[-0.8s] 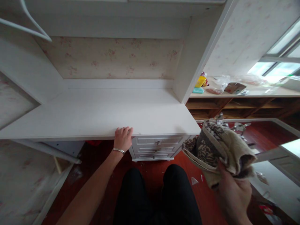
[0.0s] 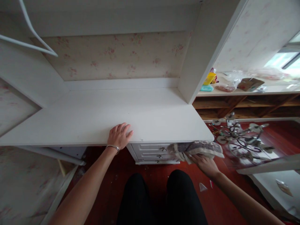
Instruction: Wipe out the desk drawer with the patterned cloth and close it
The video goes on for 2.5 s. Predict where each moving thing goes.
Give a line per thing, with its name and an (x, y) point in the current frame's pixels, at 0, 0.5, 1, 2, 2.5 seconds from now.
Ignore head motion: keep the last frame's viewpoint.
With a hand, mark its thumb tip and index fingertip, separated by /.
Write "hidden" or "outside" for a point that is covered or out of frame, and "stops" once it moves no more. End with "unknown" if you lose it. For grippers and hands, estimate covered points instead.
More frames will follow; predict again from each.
cream patterned cloth: (197, 151) (165, 156) (150, 153) (169, 156) (148, 153)
right hand: (197, 159)/(186, 155) (168, 163)/(159, 158) (149, 160)/(142, 155) (169, 165)/(160, 159) (145, 161)/(136, 154)

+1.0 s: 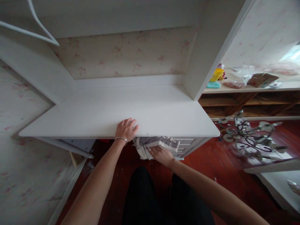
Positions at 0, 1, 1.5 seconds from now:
cream patterned cloth: (155, 146) (173, 150) (153, 145)
right hand: (154, 152)/(147, 148) (173, 158)/(164, 153) (150, 152)/(141, 146)

